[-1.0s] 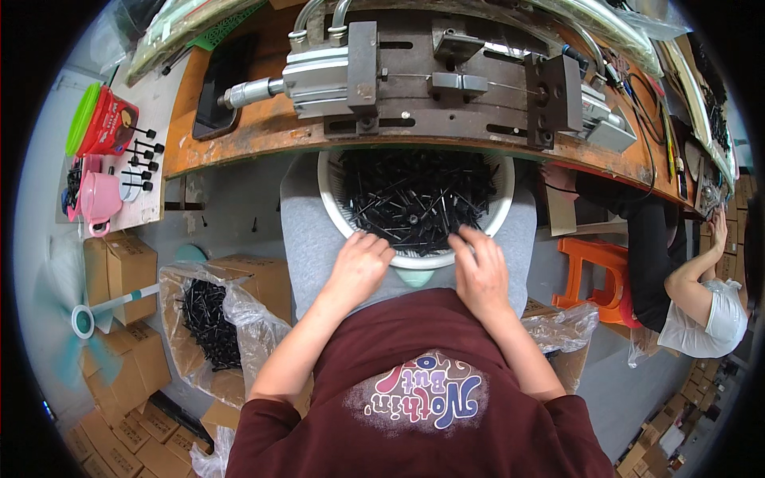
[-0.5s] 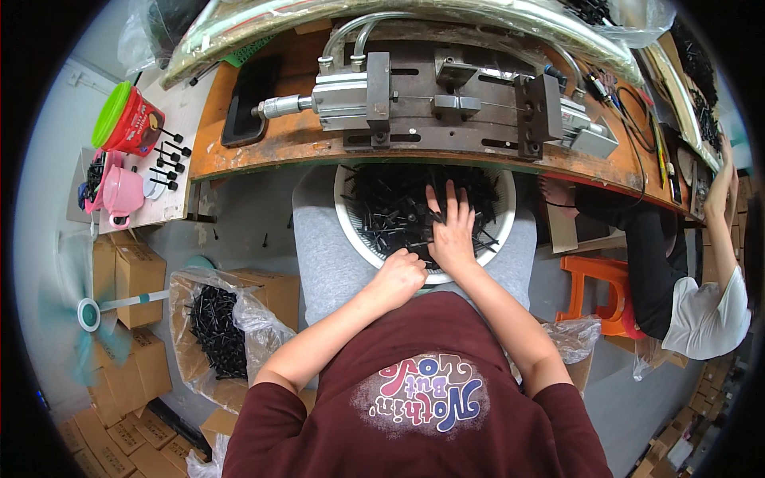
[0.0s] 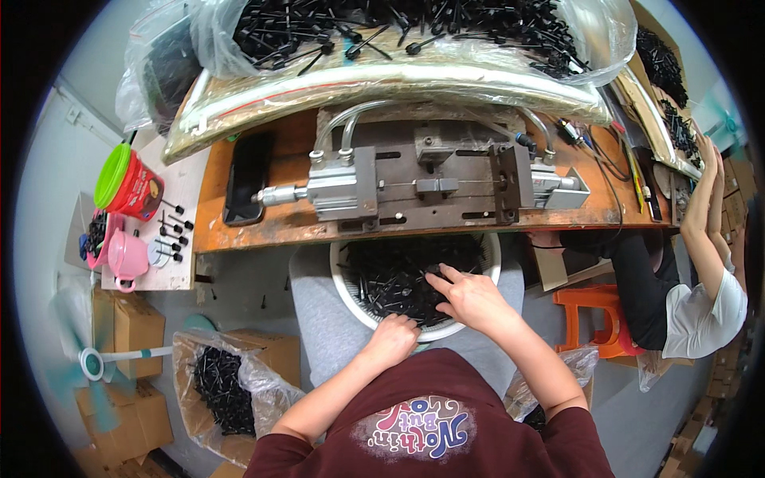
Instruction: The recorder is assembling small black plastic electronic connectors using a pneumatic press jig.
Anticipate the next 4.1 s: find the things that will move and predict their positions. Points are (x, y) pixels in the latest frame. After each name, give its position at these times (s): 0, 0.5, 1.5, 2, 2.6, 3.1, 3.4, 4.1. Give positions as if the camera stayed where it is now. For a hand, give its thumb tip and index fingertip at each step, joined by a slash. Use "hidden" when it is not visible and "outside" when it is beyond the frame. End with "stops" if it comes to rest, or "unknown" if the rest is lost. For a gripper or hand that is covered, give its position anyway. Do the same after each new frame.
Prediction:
bunch of black plastic connectors: (559, 57) (559, 57) (488, 50) (463, 41) (477, 22) (497, 28) (494, 31) (502, 33)
left hand: (416, 345)/(415, 336) (421, 351)/(428, 333) (431, 336)/(440, 319) (458, 458)/(480, 460) (442, 393)/(472, 398) (428, 440)/(502, 421) (420, 433)/(499, 408) (393, 231)/(400, 222)
right hand: (444, 311)/(431, 278) (559, 64)/(553, 58) (498, 58)/(482, 32) (471, 50)/(465, 34) (471, 14)/(485, 11) outside outside outside

